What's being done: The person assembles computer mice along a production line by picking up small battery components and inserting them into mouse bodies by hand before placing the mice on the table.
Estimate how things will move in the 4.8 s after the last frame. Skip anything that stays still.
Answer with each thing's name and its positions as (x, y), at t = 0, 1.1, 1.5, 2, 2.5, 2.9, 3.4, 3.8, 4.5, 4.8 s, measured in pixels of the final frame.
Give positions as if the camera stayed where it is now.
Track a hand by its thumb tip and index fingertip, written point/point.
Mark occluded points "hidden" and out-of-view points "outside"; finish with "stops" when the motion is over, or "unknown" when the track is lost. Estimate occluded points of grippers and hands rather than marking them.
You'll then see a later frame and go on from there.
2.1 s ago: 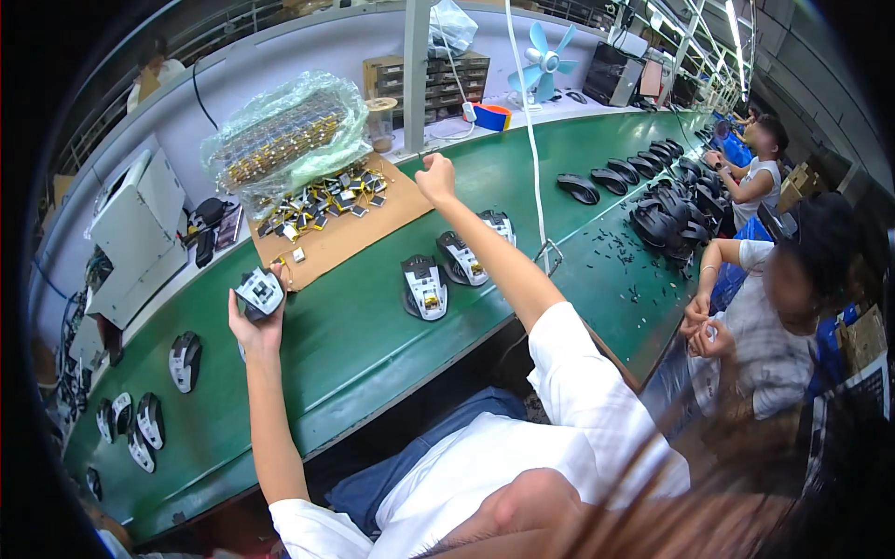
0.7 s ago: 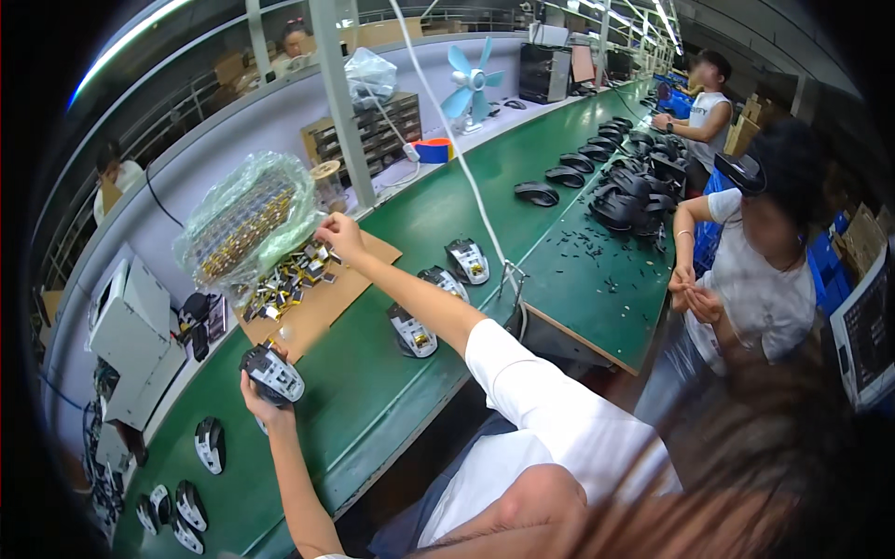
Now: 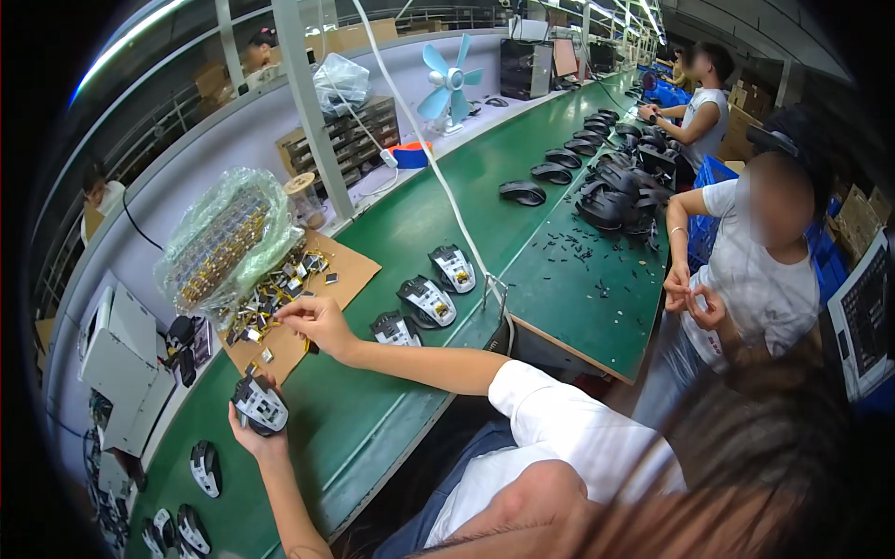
black and silver mouse body: (260, 404) (268, 399) (262, 394) (241, 400) (247, 389) (268, 385) (267, 384) (270, 383) (251, 412) (252, 412)
small yellow-taped battery: (312, 345) (283, 380) hidden hidden hidden hidden hidden hidden (271, 421) (268, 422)
left hand: (232, 402)/(253, 375) (244, 398)/(257, 380) (240, 393)/(257, 375) (216, 398)/(227, 371) (220, 390)/(237, 363) (245, 385)/(259, 363) (252, 387)/(264, 363) (246, 389)/(258, 364) (228, 413)/(240, 389) (227, 413)/(239, 388)
right hand: (283, 331)/(277, 327) (289, 415)/(283, 415) (292, 409)/(283, 404) (283, 395)/(274, 384) (289, 375)/(286, 369) (283, 389)/(270, 392) (284, 395)/(271, 397) (287, 397)/(274, 399) (277, 428)/(274, 419) (279, 426)/(278, 419)

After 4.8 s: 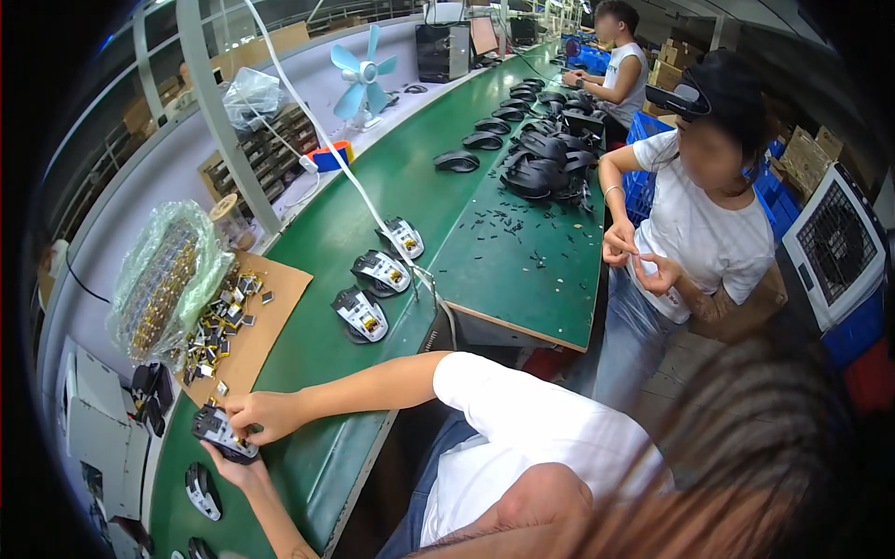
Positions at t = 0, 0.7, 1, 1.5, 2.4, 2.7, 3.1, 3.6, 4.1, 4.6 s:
black and silver mouse body: (225, 433) (215, 442) (241, 410) (317, 403) stops
black and silver mouse body: (237, 463) (237, 463) (237, 463) (237, 463) (198, 444) (200, 444) (222, 425) (250, 446) (190, 375) (209, 423)
small yellow-taped battery: (240, 439) (229, 442) (255, 416) (329, 415) stops
small yellow-taped battery: hidden hidden hidden hidden (220, 388) (235, 365) (261, 331) (245, 387) hidden hidden
left hand: (202, 440)/(209, 412) (194, 456)/(203, 421) (219, 426)/(215, 409) (272, 411)/(251, 403) (182, 445)/(188, 432) (187, 445)/(193, 432) (202, 437)/(209, 414) (225, 449)/(245, 413) (173, 372)/(175, 365) (188, 425)/(196, 409)
right hand: (252, 441)/(249, 434) (251, 450)/(236, 451) (238, 351)/(228, 350) (255, 318)/(248, 319) (209, 383)/(209, 378) (210, 340)/(205, 335) (230, 311)/(225, 307) (212, 357)/(208, 354) (224, 327)/(221, 326) (217, 364)/(212, 362)

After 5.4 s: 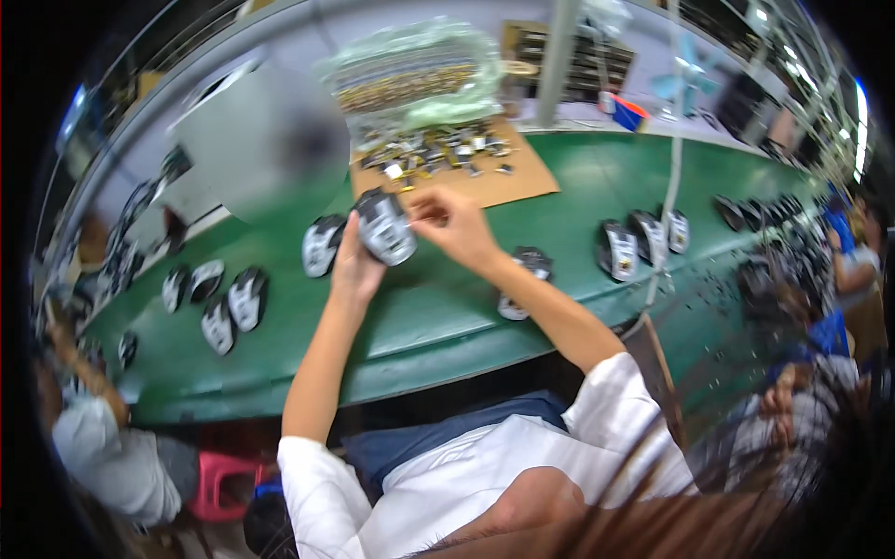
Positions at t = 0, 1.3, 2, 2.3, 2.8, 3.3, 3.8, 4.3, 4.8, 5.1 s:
black and silver mouse body: (385, 226) (348, 238) (350, 237) (350, 243) (324, 246) (340, 247) (340, 249) (325, 254) (326, 253) (310, 249)
small yellow-taped battery: hidden hidden (353, 331) (353, 360) (324, 351) (292, 341) (294, 327) (296, 322) (287, 318) (281, 296)
left hand: (353, 215)/(375, 204) (335, 224)/(367, 205) (333, 219)/(377, 197) (345, 220)/(388, 197) (324, 219)/(353, 196) (341, 221)/(370, 200) (345, 220)/(376, 201) (341, 217)/(368, 203) (338, 218)/(366, 198) (318, 225)/(345, 202)
right hand: (413, 225)/(412, 207) (397, 264)/(394, 258) (390, 250)/(379, 250) (397, 249)/(394, 251) (408, 245)/(398, 237) (400, 254)/(387, 247) (401, 251)/(388, 244) (395, 251)/(386, 246) (400, 260)/(386, 246) (390, 267)/(363, 252)

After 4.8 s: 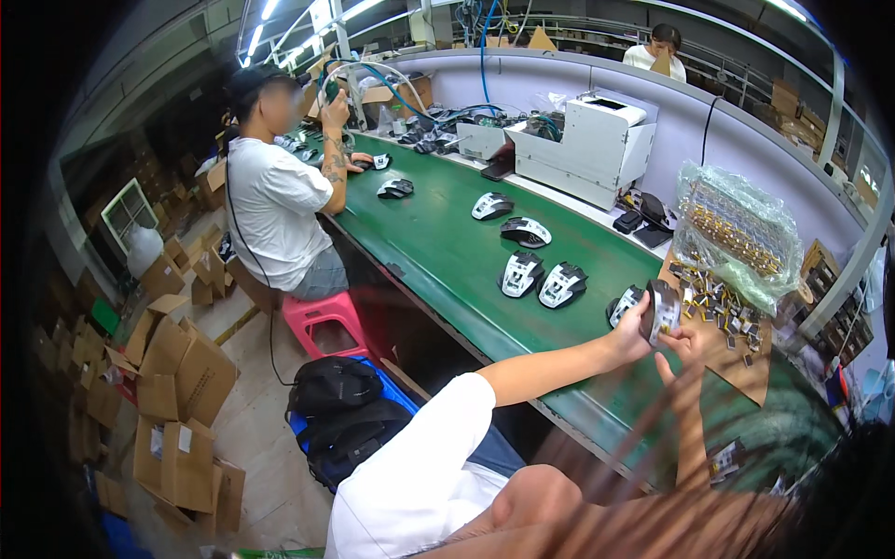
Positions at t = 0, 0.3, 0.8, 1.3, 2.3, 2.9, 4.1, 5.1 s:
black and silver mouse body: (660, 313) (664, 298) (715, 365) (734, 401) stops
black and silver mouse body: (625, 306) (625, 306) (625, 306) (630, 309) (641, 292) (648, 295) (658, 325) (647, 305)
small yellow-taped battery: (663, 331) (673, 315) (707, 386) (729, 421) stops
left hand: (646, 291)/(672, 298) (631, 281)/(658, 286) (676, 355)/(687, 338) (643, 308)/(631, 284) (642, 279)/(647, 279) (633, 275)/(656, 278) (652, 302)/(666, 306) (636, 280)/(654, 288)
right hand: (662, 356)/(666, 339) (652, 353)/(651, 329) (616, 427)/(611, 431) (590, 525)/(596, 497) (672, 294)/(676, 295) (700, 304)/(696, 305) (646, 362)/(650, 364) (633, 353)/(640, 339)

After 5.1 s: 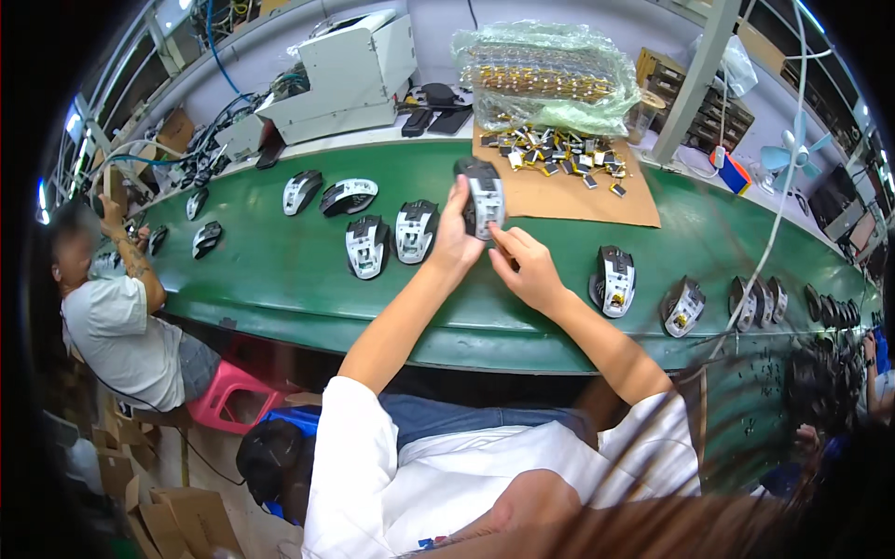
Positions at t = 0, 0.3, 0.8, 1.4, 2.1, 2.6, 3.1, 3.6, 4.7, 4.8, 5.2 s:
black and silver mouse body: (480, 198) (490, 198) (496, 204) (503, 206) (522, 217) (497, 207) (496, 204) (569, 277) (606, 282) stops
black and silver mouse body: (415, 231) (415, 231) (415, 231) (415, 231) (415, 231) (415, 231) (415, 231) (415, 231) (486, 193) (485, 194) (506, 204)
small yellow-taped battery: hidden (516, 250) (549, 228) (545, 238) (550, 242) (529, 231) (524, 227) (577, 297) (613, 305) stops
small yellow-taped battery: hidden hidden hidden hidden hidden hidden hidden hidden (558, 216) (541, 215) (534, 233)
left hand: (456, 178)/(481, 175) (459, 178)/(480, 174) (453, 182)/(484, 178) (459, 184)/(493, 180) (479, 195)/(503, 195) (456, 187)/(483, 184) (461, 184)/(490, 182) (554, 254)/(546, 236) (475, 178)/(484, 177) (468, 177)/(482, 174) (481, 185)/(501, 182)
right hand: (494, 253)/(493, 235) (504, 254)/(506, 241) (516, 240)/(513, 223) (514, 242)/(512, 229) (519, 239)/(520, 231) (511, 253)/(497, 231) (523, 248)/(500, 229) (555, 172)/(544, 166) (551, 190)/(550, 189) (543, 199)/(541, 197) (514, 232)/(515, 228)

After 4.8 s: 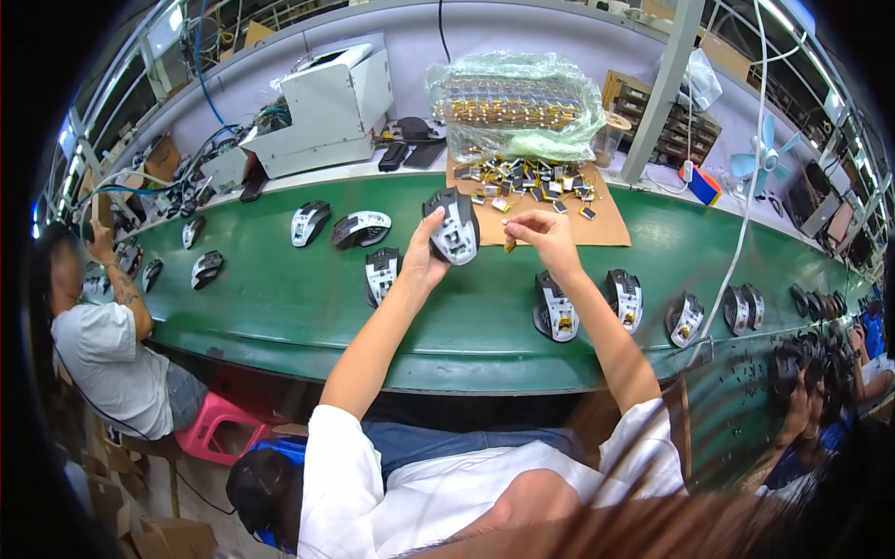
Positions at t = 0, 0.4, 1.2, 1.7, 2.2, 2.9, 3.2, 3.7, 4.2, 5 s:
black and silver mouse body: (452, 226) (475, 235) (456, 235) (460, 239) (456, 243) (439, 233) (450, 231) (463, 232) (430, 223) (443, 228)
small yellow-taped battery: (509, 243) (503, 261) (492, 281) (493, 273) (491, 280) (487, 289) (486, 293) (476, 307) (470, 280) (480, 238)
left hand: (439, 211)/(453, 207) (451, 218)/(470, 214) (441, 217)/(455, 214) (449, 220)/(465, 216) (458, 222)/(471, 219) (442, 213)/(456, 211) (431, 213)/(457, 207) (433, 219)/(473, 213) (407, 211)/(445, 198) (420, 216)/(455, 205)
right hand: (510, 228)/(508, 226) (483, 261)/(484, 258) (481, 257)/(480, 258) (479, 270)/(480, 265) (479, 271)/(481, 268) (470, 272)/(469, 266) (473, 254)/(483, 247) (475, 256)/(472, 266) (476, 273)/(467, 270) (491, 251)/(492, 244)

